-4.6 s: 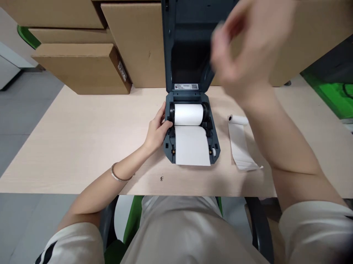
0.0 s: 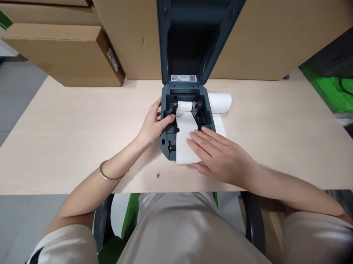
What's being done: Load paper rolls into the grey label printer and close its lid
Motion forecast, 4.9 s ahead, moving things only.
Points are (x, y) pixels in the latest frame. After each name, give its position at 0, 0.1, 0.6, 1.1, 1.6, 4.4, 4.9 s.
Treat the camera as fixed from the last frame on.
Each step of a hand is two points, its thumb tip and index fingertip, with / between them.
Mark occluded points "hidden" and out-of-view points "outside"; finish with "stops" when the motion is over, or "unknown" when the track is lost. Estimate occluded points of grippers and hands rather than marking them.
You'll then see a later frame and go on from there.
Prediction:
grey label printer lid: (191, 35) (191, 35) (191, 35) (192, 80) (193, 114) (193, 27) (193, 27)
small narrow paper roll: (185, 106) (185, 106) (185, 113) (184, 113) hidden (245, 96) (235, 111)
right hand: (190, 156)/(187, 140) (196, 155)/(187, 145) (199, 190)/(189, 170) unknown

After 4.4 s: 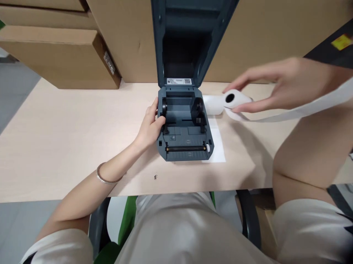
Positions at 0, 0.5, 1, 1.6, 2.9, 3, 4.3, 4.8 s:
wide white label roll: (213, 105) (213, 105) (226, 105) (181, 102) (181, 111) stops
small narrow paper roll: (237, 99) (229, 113) (229, 113) stops
left hand: (163, 119)/(163, 94) (163, 119)/(163, 94) (164, 119)/(164, 93) (163, 119)/(160, 95) (163, 120)/(161, 95) (165, 117)/(160, 95) (194, 153)/(199, 138) (140, 110)/(148, 88)
right hand: (225, 107)/(220, 97) (224, 112)/(220, 101) (222, 116)/(215, 101) (182, 114)/(176, 96) (173, 173)/(171, 140) (174, 174)/(172, 139) unknown

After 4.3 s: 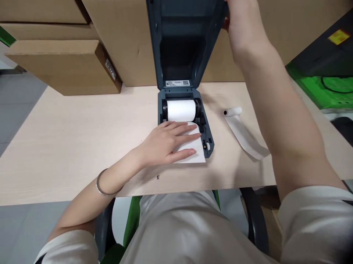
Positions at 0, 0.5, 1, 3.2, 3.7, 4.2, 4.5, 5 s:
grey label printer lid: hidden hidden (186, 116) (186, 113) (191, 39) (186, 10) stops
wide white label roll: (181, 111) (181, 111) (181, 111) (181, 111) (181, 111) (181, 111) (178, 113) (233, 75)
left hand: (195, 152)/(200, 137) (141, 111)/(147, 90) unknown

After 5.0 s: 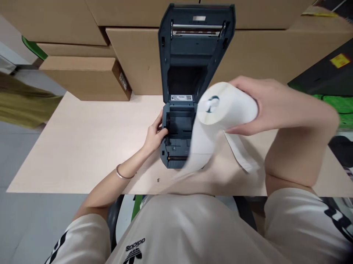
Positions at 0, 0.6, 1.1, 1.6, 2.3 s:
wide white label roll: (226, 107) (212, 122) stops
small narrow paper roll: hidden hidden (251, 137) (180, 119) (181, 119)
right hand: (221, 133)/(215, 100) (209, 132)/(206, 109) (245, 144)/(236, 135) (179, 119)/(177, 118) (188, 149)/(181, 150)

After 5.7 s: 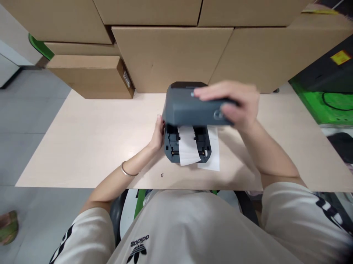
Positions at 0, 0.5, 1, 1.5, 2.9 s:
grey label printer lid: (197, 105) (193, 49) stops
wide white label roll: (217, 116) (217, 116) (217, 116) (217, 116) (186, 116)
small narrow paper roll: hidden (185, 117) (183, 121) hidden (225, 122)
left hand: (162, 113)/(177, 110) (175, 128)/(170, 111) (169, 127)/(173, 111) stops
right hand: (217, 109)/(200, 97) (180, 49)/(188, 12) (183, 119)/(185, 117) unknown

